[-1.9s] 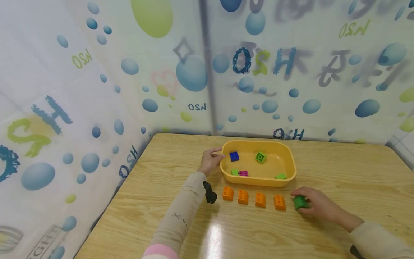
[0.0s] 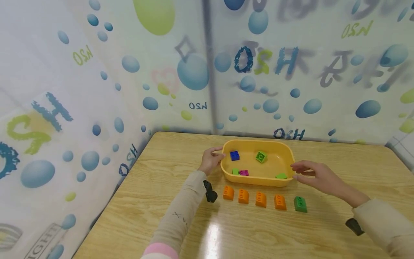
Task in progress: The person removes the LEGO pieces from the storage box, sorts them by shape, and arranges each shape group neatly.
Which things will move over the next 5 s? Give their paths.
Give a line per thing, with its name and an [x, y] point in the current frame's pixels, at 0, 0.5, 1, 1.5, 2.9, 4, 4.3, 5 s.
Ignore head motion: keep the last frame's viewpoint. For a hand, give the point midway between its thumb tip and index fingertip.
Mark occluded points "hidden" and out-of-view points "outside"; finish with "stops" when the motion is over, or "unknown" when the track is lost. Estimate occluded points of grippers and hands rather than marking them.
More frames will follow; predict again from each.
lime green square LEGO brick: [261, 157] [261, 157] [261, 157] [261, 157] [259, 162] [263, 161] [268, 163] [249, 186]
right hand: [289, 172] [267, 155] [262, 148] [259, 150] [254, 160] [259, 162] [264, 164] [244, 188]

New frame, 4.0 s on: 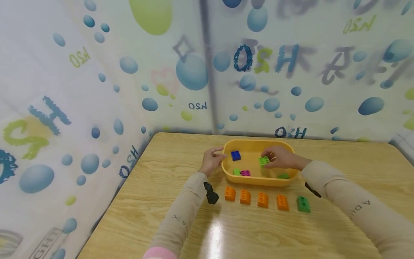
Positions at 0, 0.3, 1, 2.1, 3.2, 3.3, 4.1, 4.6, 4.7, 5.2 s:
lime green square LEGO brick: [264, 161] [269, 164] [250, 187] [227, 215] stops
right hand: [260, 163] [265, 164] [245, 189] [222, 216] [225, 215] [226, 213] [241, 171] stops

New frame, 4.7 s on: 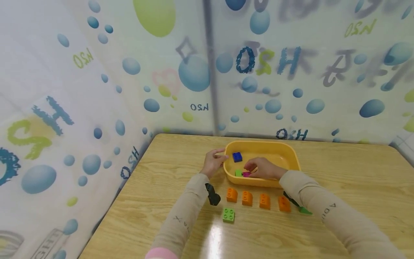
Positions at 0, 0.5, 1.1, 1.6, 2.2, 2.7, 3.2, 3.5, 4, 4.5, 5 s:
magenta square LEGO brick: [246, 174] [248, 172] [249, 172] [257, 167] [254, 180] [248, 203] [246, 217] stops
right hand: [243, 174] [244, 173] [243, 172] [251, 168] [248, 181] [243, 204] [240, 218] [241, 220] [241, 220] [243, 217] [242, 181]

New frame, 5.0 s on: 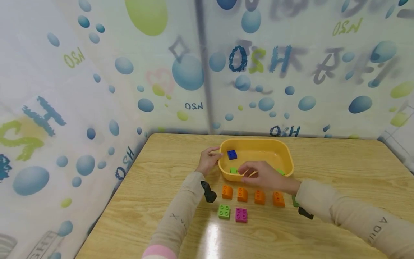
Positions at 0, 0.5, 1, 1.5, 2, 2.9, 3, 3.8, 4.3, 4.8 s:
lime green square LEGO brick: [234, 170] [234, 170] [234, 170] [234, 169] [235, 165] [249, 172] [251, 177] [260, 211] [260, 214] [260, 217]
right hand: [236, 178] [233, 165] [229, 170] [230, 170] [231, 167] [243, 173] [245, 177] [252, 211] [252, 216] [252, 218]

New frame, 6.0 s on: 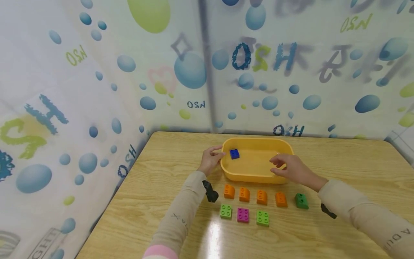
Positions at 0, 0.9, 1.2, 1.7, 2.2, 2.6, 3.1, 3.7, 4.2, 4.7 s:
lime green square LEGO brick: hidden hidden [268, 173] [269, 174] [271, 172] [267, 170] [265, 169] [271, 160] [281, 166] [288, 196]
right hand: [268, 167] [267, 169] [258, 165] [258, 165] [265, 174] [260, 173] [258, 173] [264, 161] [276, 167] [281, 193]

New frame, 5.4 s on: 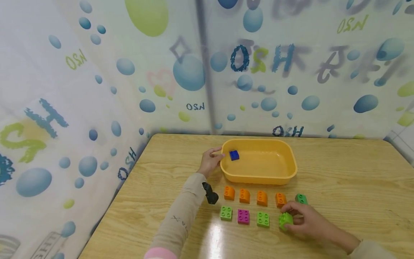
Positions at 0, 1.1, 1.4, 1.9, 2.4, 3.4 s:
right hand: [280, 219] [279, 224] [281, 218] [267, 169] [243, 148] [232, 147]

